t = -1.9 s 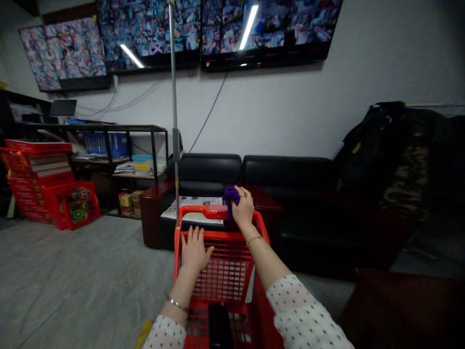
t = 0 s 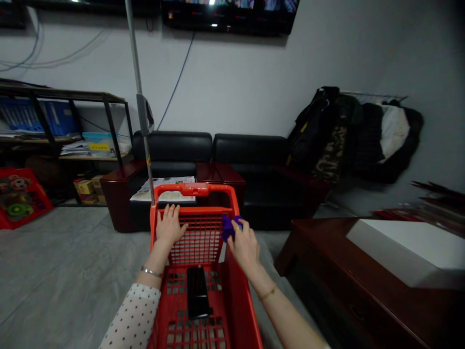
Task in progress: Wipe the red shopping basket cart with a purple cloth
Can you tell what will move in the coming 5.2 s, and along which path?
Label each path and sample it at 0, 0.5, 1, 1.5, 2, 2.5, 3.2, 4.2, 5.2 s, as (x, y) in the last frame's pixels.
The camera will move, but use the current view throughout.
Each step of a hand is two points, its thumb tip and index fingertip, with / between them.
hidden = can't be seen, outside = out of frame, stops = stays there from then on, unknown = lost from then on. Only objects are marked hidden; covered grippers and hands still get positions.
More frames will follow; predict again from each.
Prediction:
purple cloth: (230, 228) (235, 231) (237, 255) (244, 308) (237, 256) (233, 235) (228, 214) (218, 205) (202, 202)
left hand: (186, 223)/(179, 206) (181, 223)/(172, 206) (181, 225)/(172, 207) (177, 228)/(170, 207) (167, 250)/(158, 225) (171, 250)/(164, 226) (166, 250)/(162, 227) stops
right hand: (235, 239)/(233, 224) (220, 231)/(224, 217) (231, 260)/(224, 243) (242, 321)/(230, 305) (226, 272)/(223, 264) (228, 244)/(222, 234) (234, 214)/(227, 200) (215, 205)/(210, 194) (202, 207)/(198, 197)

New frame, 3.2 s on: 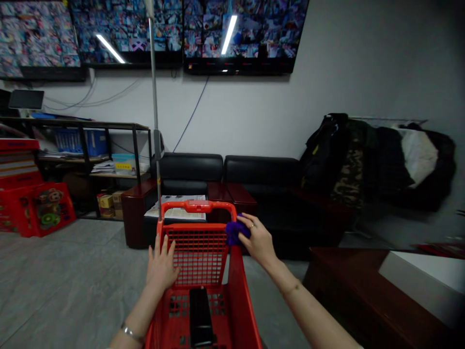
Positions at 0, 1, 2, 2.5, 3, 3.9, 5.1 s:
purple cloth: (238, 232) (228, 223) (212, 219) (204, 220) (192, 223) (187, 222) (213, 224)
left hand: (176, 265)/(174, 241) (175, 264)/(174, 242) (176, 264)/(175, 243) (172, 253)/(164, 233) (175, 254)/(165, 231) (177, 254)/(167, 230) (174, 253)/(162, 229)
right hand: (243, 232)/(237, 218) (225, 223)/(220, 212) (212, 224)/(209, 214) (204, 223)/(202, 214) (183, 225)/(184, 219) (180, 223)/(183, 218) (205, 222)/(208, 219)

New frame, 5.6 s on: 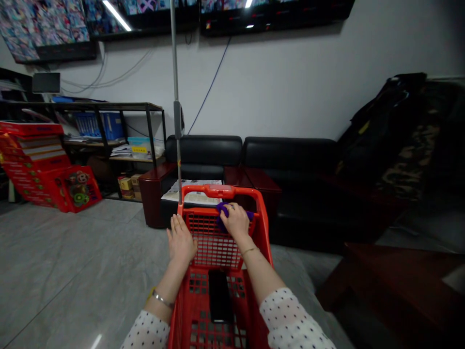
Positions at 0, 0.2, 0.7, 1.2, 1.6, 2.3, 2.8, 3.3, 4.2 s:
purple cloth: (228, 213) (240, 212) (230, 213) (206, 209) (239, 214) (239, 213) (198, 208) (223, 209) (216, 190)
right hand: (224, 210)/(225, 207) (237, 209)/(239, 207) (227, 209)/(228, 206) (199, 210)/(200, 205) (238, 210)/(240, 208) (236, 210)/(236, 207) (193, 212)/(193, 205) (217, 210)/(217, 205) (207, 188)/(210, 183)

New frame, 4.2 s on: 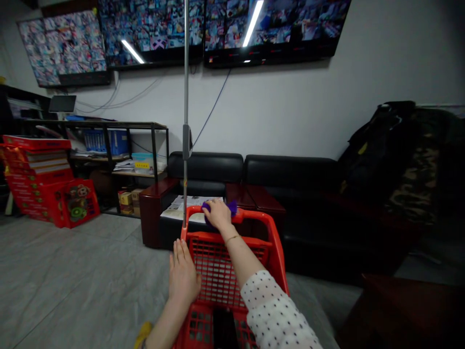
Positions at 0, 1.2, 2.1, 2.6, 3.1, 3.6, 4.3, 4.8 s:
purple cloth: (219, 210) (221, 212) (258, 215) (271, 246) (269, 247) (269, 271) (267, 285) (265, 280)
left hand: (194, 271)/(184, 240) (191, 272)/(184, 241) (193, 268)/(185, 241) (196, 267)/(185, 239) (194, 267)/(178, 239) stops
right hand: (209, 207)/(213, 202) (221, 207)/(221, 204) (255, 213)/(254, 207) (271, 259)/(269, 245) (272, 250)/(268, 235) (270, 275)/(261, 260) (266, 289)/(256, 272) (270, 286)/(257, 269)

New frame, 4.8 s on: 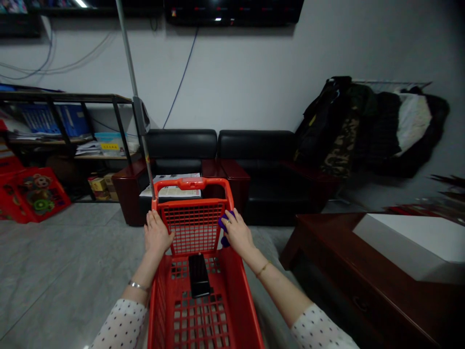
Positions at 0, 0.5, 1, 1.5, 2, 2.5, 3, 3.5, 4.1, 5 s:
purple cloth: (226, 227) (229, 239) (241, 311) (232, 276) (218, 194) (180, 202) (192, 201) (213, 203) (211, 204) (203, 202)
right hand: (229, 229)/(221, 221) (232, 241)/(223, 231) outside/(229, 333) (240, 287)/(222, 273) (219, 194)/(216, 186) (164, 207)/(166, 201) (175, 201)/(178, 197) (203, 198)/(205, 196) (205, 197)/(207, 197) (183, 200)/(185, 197)

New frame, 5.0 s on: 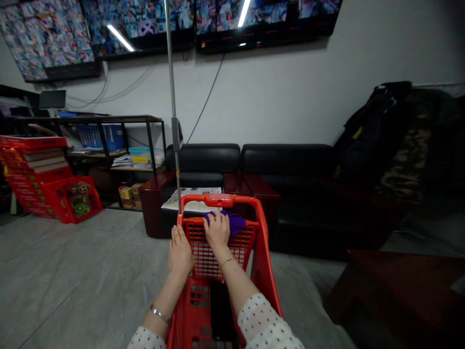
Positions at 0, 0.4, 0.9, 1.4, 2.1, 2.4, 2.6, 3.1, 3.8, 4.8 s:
purple cloth: (228, 222) (234, 226) (262, 236) (259, 241) (254, 220) (250, 209) (256, 226) outside (257, 224) (257, 240)
right hand: (206, 218)/(208, 215) (225, 218)/(227, 216) (255, 245)/(255, 236) (258, 244)/(253, 237) (252, 219)/(250, 212) (250, 209)/(249, 203) (255, 229)/(251, 221) outside/(262, 333) (254, 224)/(250, 214) (258, 241)/(253, 228)

